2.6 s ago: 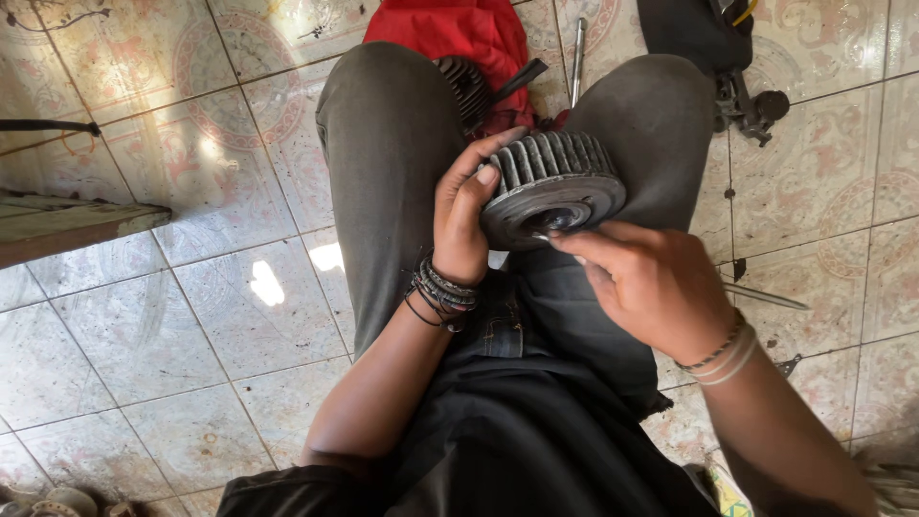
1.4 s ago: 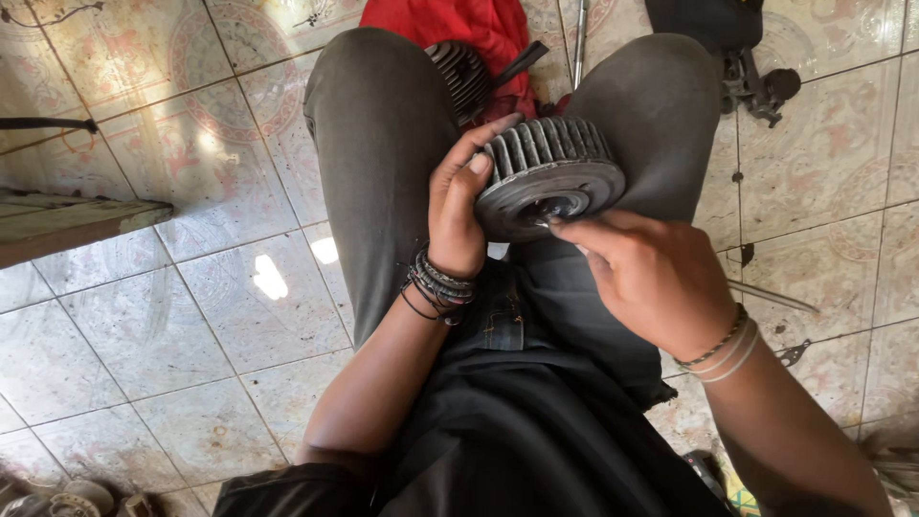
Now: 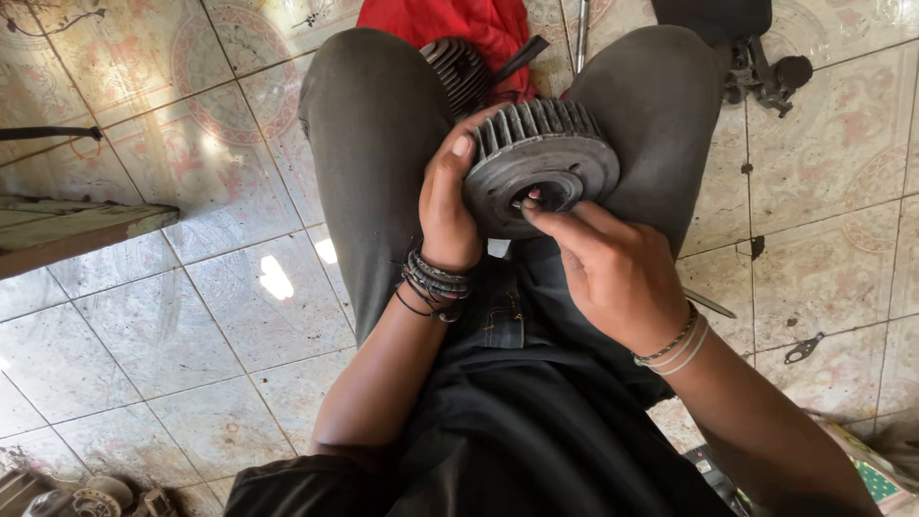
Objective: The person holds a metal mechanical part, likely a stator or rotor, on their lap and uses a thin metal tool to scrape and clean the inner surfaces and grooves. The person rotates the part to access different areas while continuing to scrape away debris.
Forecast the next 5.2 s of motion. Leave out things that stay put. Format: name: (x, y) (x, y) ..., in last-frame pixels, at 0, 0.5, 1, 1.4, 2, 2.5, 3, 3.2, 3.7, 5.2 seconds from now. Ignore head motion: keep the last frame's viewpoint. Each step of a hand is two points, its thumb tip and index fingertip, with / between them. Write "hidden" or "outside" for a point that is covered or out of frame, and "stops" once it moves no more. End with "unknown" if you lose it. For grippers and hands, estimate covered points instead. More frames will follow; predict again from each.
long thin metal scraping rod: (698, 299) (704, 300) (701, 331) (716, 336) hidden hidden (834, 260) (837, 232) (808, 235) (747, 317)
left hand: (465, 141)/(508, 113) (465, 146)/(508, 117) (462, 140)/(508, 112) (470, 150)/(513, 119) (467, 149)/(506, 111) (471, 148)/(508, 109) (475, 152)/(516, 120) (477, 150)/(514, 114) (493, 157)/(518, 116) (483, 159)/(517, 119)
right hand: (568, 238)/(525, 207) (563, 241)/(524, 211) (568, 237)/(529, 205) (568, 252)/(532, 220) (551, 236)/(520, 213) (548, 234)/(521, 214) (643, 240)/(635, 217) (641, 215)/(650, 215) (615, 228)/(630, 225) (580, 267)/(580, 262)

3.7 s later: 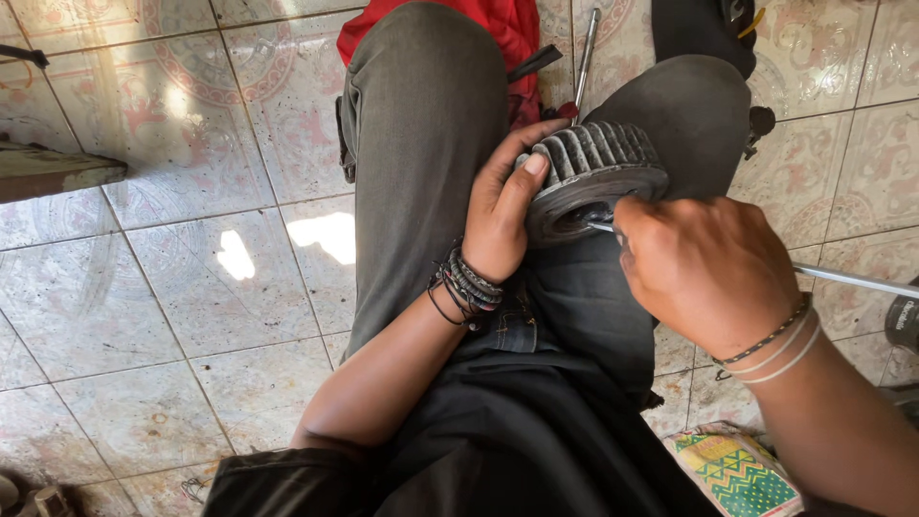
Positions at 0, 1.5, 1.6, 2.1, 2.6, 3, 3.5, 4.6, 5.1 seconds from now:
long thin metal scraping rod: (818, 273) (759, 342) (794, 355) (837, 326) (858, 304) (860, 300) (843, 303) (835, 308) (857, 286)
left hand: (540, 161)/(565, 125) (535, 162)/(566, 127) (545, 173)/(573, 121) (588, 201)/(588, 115) (585, 174)/(589, 122) (589, 168)/(588, 119) (584, 166)/(589, 121) (579, 183)/(588, 118) (576, 173)/(585, 116)
right hand: (636, 246)/(651, 245) (600, 280)/(600, 275) (632, 280)/(622, 260) (687, 262)/(641, 225) (671, 214)/(650, 219) (682, 229)/(651, 224) (673, 235)/(643, 224) (676, 251)/(639, 223) (668, 223)/(641, 213)

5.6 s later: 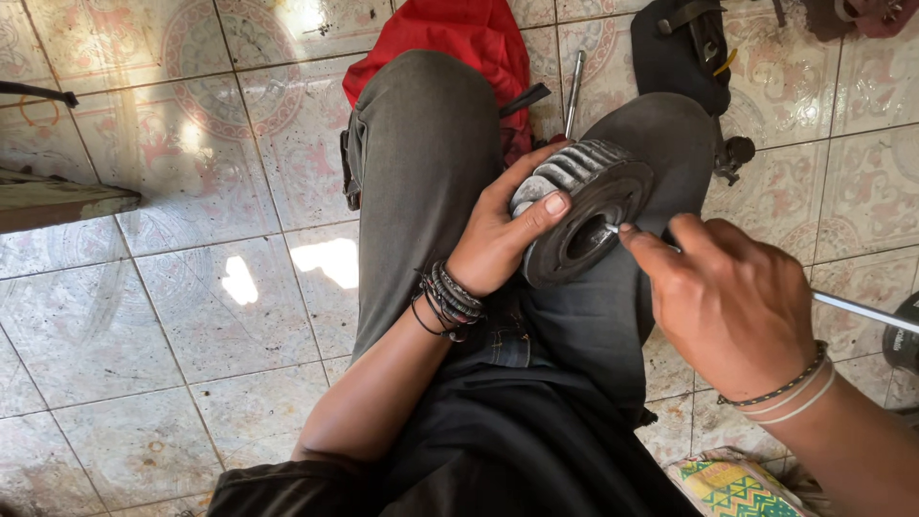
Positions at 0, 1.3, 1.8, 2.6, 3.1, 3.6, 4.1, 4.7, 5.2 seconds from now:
long thin metal scraping rod: (830, 300) (800, 345) (739, 342) (788, 305) (806, 284) (803, 266) (796, 266) (802, 287) (782, 284)
left hand: (565, 202)/(571, 150) (560, 198)/(564, 150) (542, 178)/(553, 148) (535, 178)/(548, 143) (540, 174)/(554, 146) (533, 168)/(553, 145) (535, 170)/(553, 144) (531, 167)/(553, 142) (523, 161)/(548, 139)
right hand: (662, 256)/(630, 236) (654, 287)/(620, 248) (631, 263)/(603, 229) (641, 248)/(609, 219) (653, 240)/(619, 221) (650, 243)/(618, 226) (645, 249)/(610, 215) (650, 235)/(617, 207) (633, 222)/(606, 208)

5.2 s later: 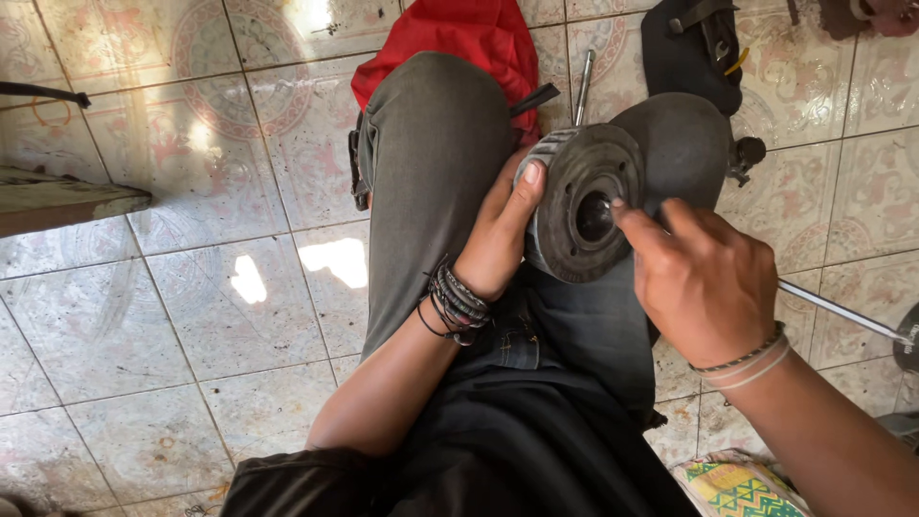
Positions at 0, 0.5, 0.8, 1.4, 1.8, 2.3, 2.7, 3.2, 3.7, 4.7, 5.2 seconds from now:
long thin metal scraping rod: (797, 292) (802, 299) (807, 275) (812, 251) (814, 233) (814, 268) (799, 292) (785, 285) (791, 269) (790, 231) (791, 208)
left hand: (534, 168)/(559, 144) (547, 189)/(545, 132) (544, 179)/(540, 130) (547, 181)/(544, 135) (549, 182)/(547, 138) (542, 181)/(542, 138) (538, 180)/(541, 140) (535, 173)/(541, 139) (533, 174)/(544, 141) (523, 158)/(557, 141) (513, 148)/(561, 129)
right hand: (644, 227)/(618, 213) (650, 230)/(632, 221) (654, 224)/(623, 200) (658, 226)/(626, 209) (657, 218)/(627, 213) (670, 238)/(628, 203) (665, 243)/(626, 203) (666, 235)/(619, 193) (664, 218)/(619, 194) (653, 198)/(613, 188) (643, 183)/(604, 178)

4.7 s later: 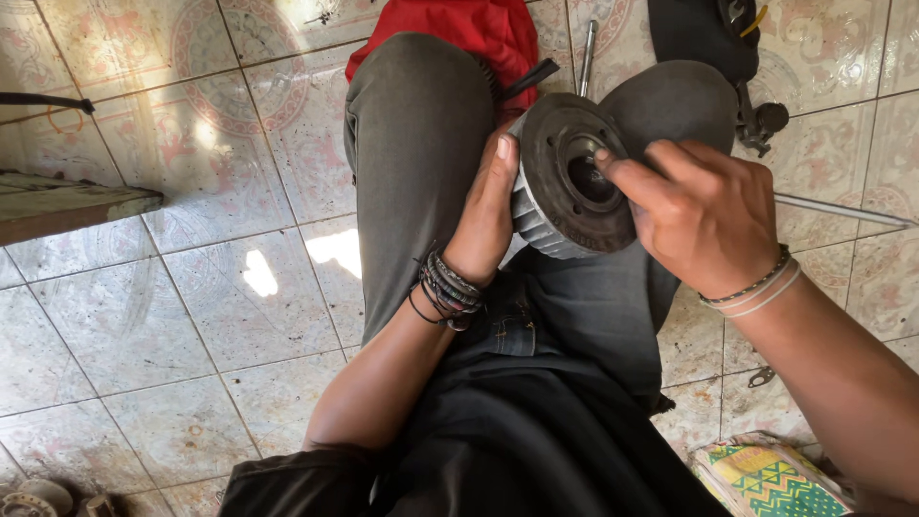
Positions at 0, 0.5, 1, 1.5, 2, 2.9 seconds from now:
long thin metal scraping rod: (794, 201) (795, 176) (793, 162) (788, 147) (779, 144) (786, 139)
left hand: (505, 138)/(545, 118) (496, 128)/(547, 105) (497, 128)/(555, 116) (497, 122)/(566, 119) (495, 125)/(561, 122) (491, 125)/(560, 124)
right hand: (647, 173)/(604, 165) (636, 158)/(595, 155) (640, 159)/(595, 151) (619, 150)/(590, 152) (619, 149)/(583, 149) (634, 153)/(595, 145)

